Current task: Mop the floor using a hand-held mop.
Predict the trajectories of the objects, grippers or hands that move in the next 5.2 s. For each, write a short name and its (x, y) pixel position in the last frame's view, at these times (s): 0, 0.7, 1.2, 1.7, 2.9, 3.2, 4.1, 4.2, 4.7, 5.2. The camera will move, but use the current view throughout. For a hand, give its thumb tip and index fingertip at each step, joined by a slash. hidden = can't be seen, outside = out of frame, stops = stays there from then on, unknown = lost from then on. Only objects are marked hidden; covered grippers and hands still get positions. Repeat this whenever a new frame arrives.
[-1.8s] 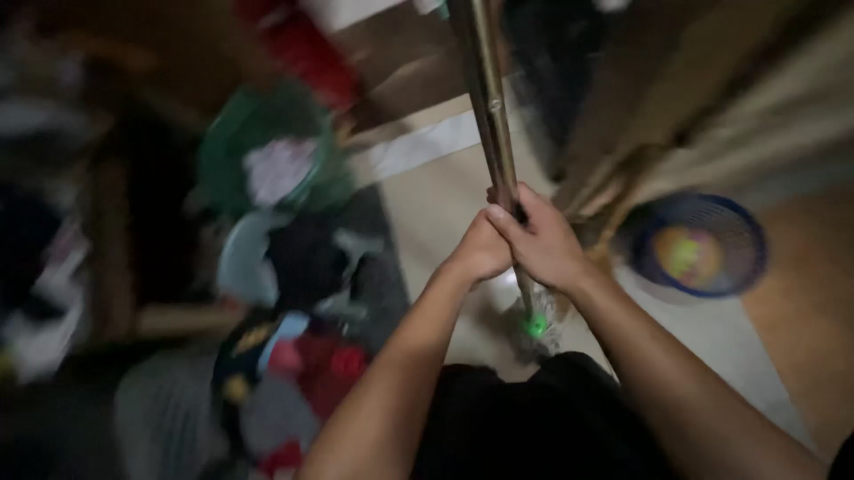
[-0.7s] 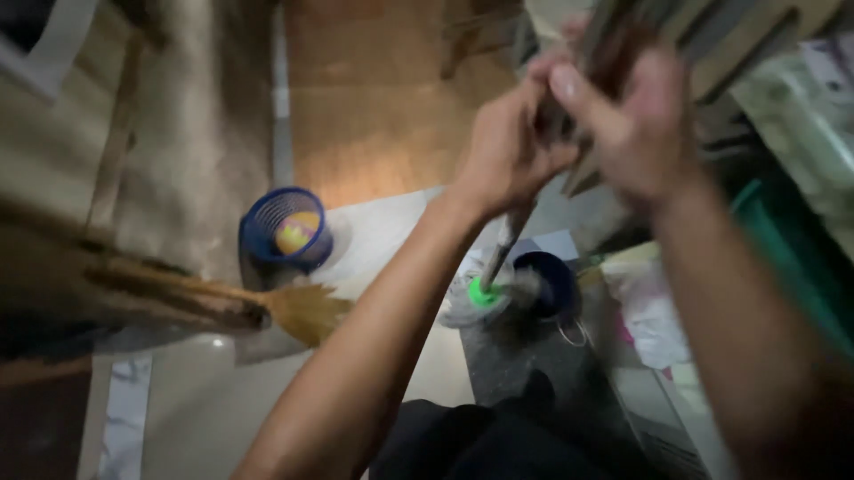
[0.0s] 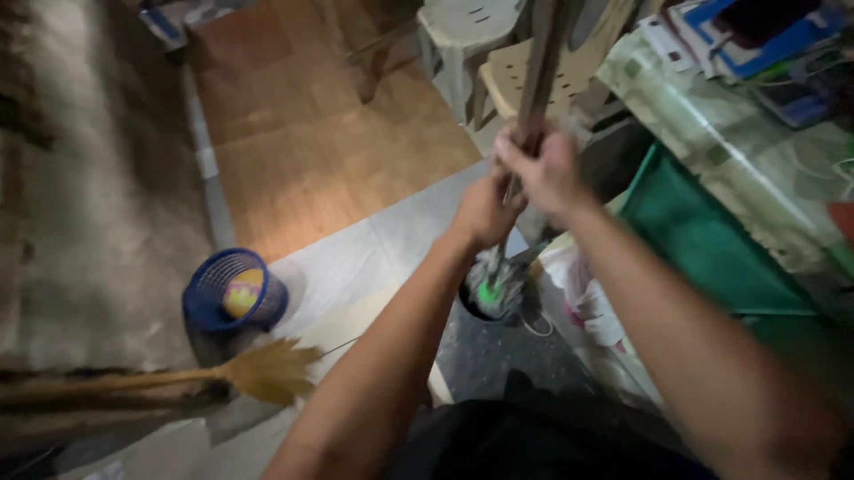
string mop with long handle and green collar: (514, 187) (515, 170) (514, 181) (484, 187) (513, 150) (521, 205) (527, 137) (541, 101) (528, 174) (520, 183)
left hand: (526, 195)/(519, 169) (530, 184)/(510, 165) (515, 220)/(508, 187) (522, 171)/(491, 136) (542, 157)/(508, 137) (524, 224)/(511, 195) (548, 147)/(531, 116) (566, 105)/(536, 75) (524, 198)/(521, 170) (533, 206)/(522, 168)
right hand: (501, 141)/(503, 145) (508, 132)/(512, 124) (487, 175)/(501, 162) (486, 130)/(498, 127) (516, 68)/(531, 63) (511, 184)/(512, 194) (536, 69)/(546, 82) (559, 26)/(567, 43) (518, 158)/(519, 165) (504, 144)/(515, 141)

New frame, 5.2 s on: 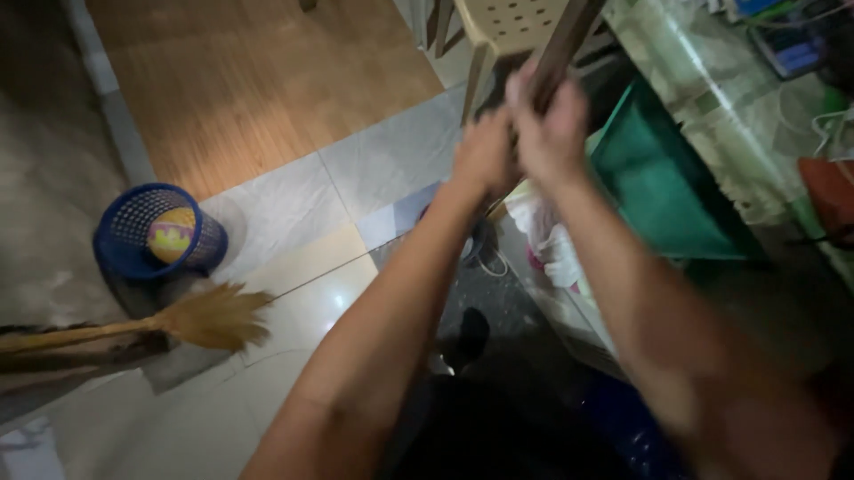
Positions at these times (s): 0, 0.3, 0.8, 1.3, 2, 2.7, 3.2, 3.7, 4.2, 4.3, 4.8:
string mop with long handle and green collar: (520, 131) (518, 151) (517, 130) (509, 142) (501, 150) (500, 155) (496, 139) (504, 115) (504, 147) (509, 141) (498, 154)
left hand: (528, 157)/(518, 111) (521, 143)/(535, 112) (534, 161)/(542, 110) (491, 190)/(477, 158) (491, 193)/(490, 157) (508, 195)/(507, 157) (505, 182)/(506, 155) (522, 167)/(510, 130) (516, 176)/(485, 117) (513, 172)/(483, 115) (493, 203)/(464, 154)
right hand: (514, 82)/(525, 78) (531, 60)/(524, 81) (496, 109)/(500, 113) (495, 124)/(493, 146) (482, 140)/(491, 135) (477, 142)/(496, 143) (478, 117)/(479, 121) (487, 97)/(498, 101) (508, 65)/(512, 70) (528, 66)/(525, 92) (510, 80)/(524, 54)

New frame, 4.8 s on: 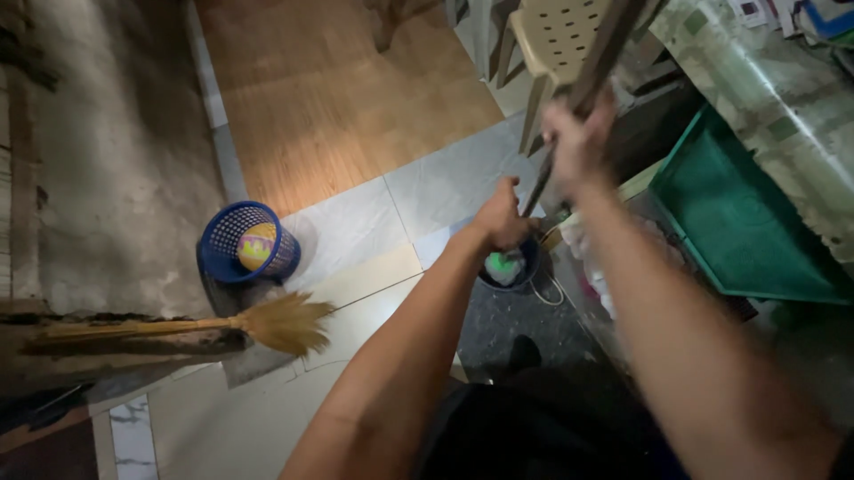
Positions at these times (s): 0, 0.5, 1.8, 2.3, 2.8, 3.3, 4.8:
string mop with long handle and green collar: (543, 176) (560, 171) (554, 164) (539, 188) (551, 168) (535, 180) (506, 153)
left hand: (539, 224)/(513, 177) (545, 226)/(517, 180) (535, 225)/(516, 188) (532, 227)/(518, 188) (528, 228)/(515, 191) (535, 221)/(514, 174) (482, 188)/(489, 157)
right hand: (553, 107)/(568, 83) (543, 168)/(551, 160) (534, 151)/(544, 152) (547, 113)/(565, 106) (574, 16)/(577, 35) (531, 115)/(541, 125) (510, 117)/(515, 126)

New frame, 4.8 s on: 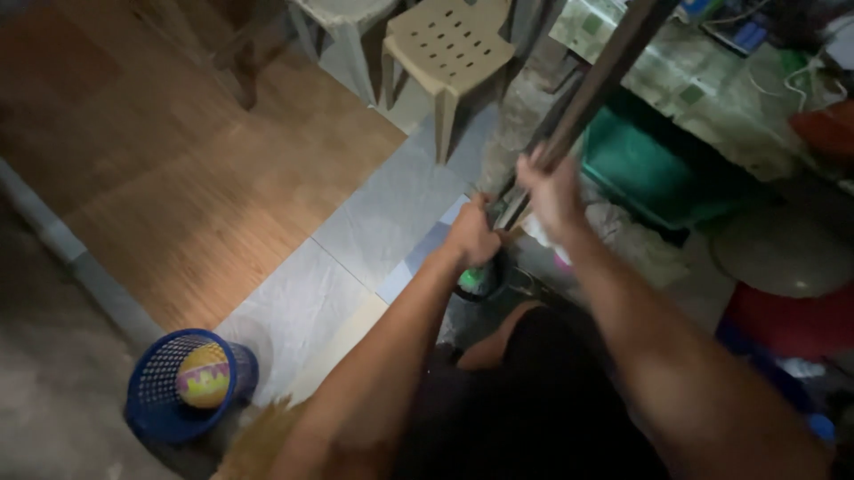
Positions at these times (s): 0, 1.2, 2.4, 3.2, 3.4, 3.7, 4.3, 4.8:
string mop with long handle and green collar: (520, 193) (559, 195) (557, 172) (599, 177) (520, 196) (491, 288) outside outside
left hand: (504, 234)/(490, 199) (534, 224)/(525, 202) (539, 225)/(521, 198) (581, 178)/(563, 192) (549, 186)/(537, 206) (505, 281)/(481, 268) outside outside
right hand: (521, 162)/(527, 168) (565, 171)/(561, 179) (552, 152)/(559, 156) outside/(635, 5) (624, 69)/(614, 74) (494, 315)/(497, 305) outside outside

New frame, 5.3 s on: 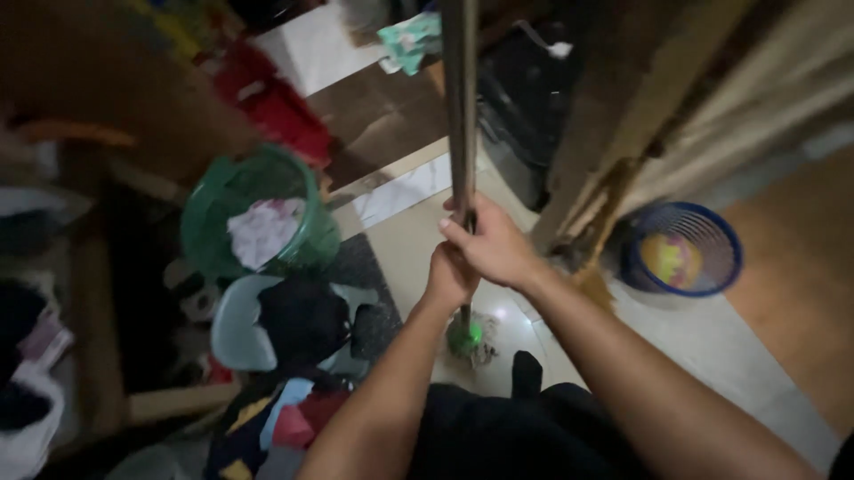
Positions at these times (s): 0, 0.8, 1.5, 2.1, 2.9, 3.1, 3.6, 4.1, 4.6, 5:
string mop with long handle and green collar: (464, 207) (330, 29) outside outside outside outside outside outside outside outside
left hand: (480, 251)/(484, 238) (360, 76)/(365, 80) outside outside outside outside outside outside outside outside
right hand: (443, 225)/(449, 207) (285, 13)/(297, 13) outside outside outside outside outside outside outside outside

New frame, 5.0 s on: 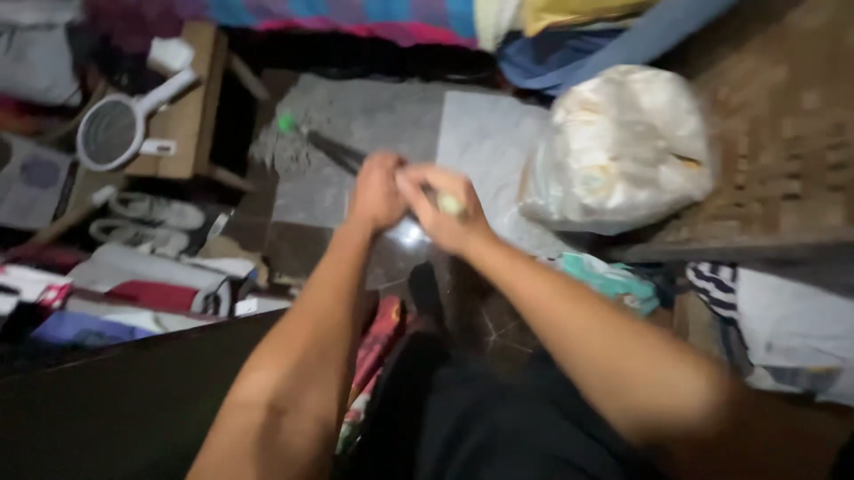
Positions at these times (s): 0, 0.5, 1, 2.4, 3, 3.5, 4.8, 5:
string mop with long handle and green collar: (358, 163) (508, 239) (574, 257) (512, 244) (363, 160) (611, 295) (625, 284) (517, 236)
left hand: (413, 180)/(406, 163) (572, 284)/(556, 272) (625, 300)/(618, 284) (599, 299)/(603, 273) (427, 182)/(417, 170) (756, 385)/(753, 360) (775, 360)/(748, 335) (608, 283)/(598, 269)
right hand: (403, 184)/(399, 179) (632, 305)/(607, 301) (791, 340)/(738, 358) (667, 302)/(641, 321) (432, 169)/(433, 198) outside outside (680, 290)/(665, 302)

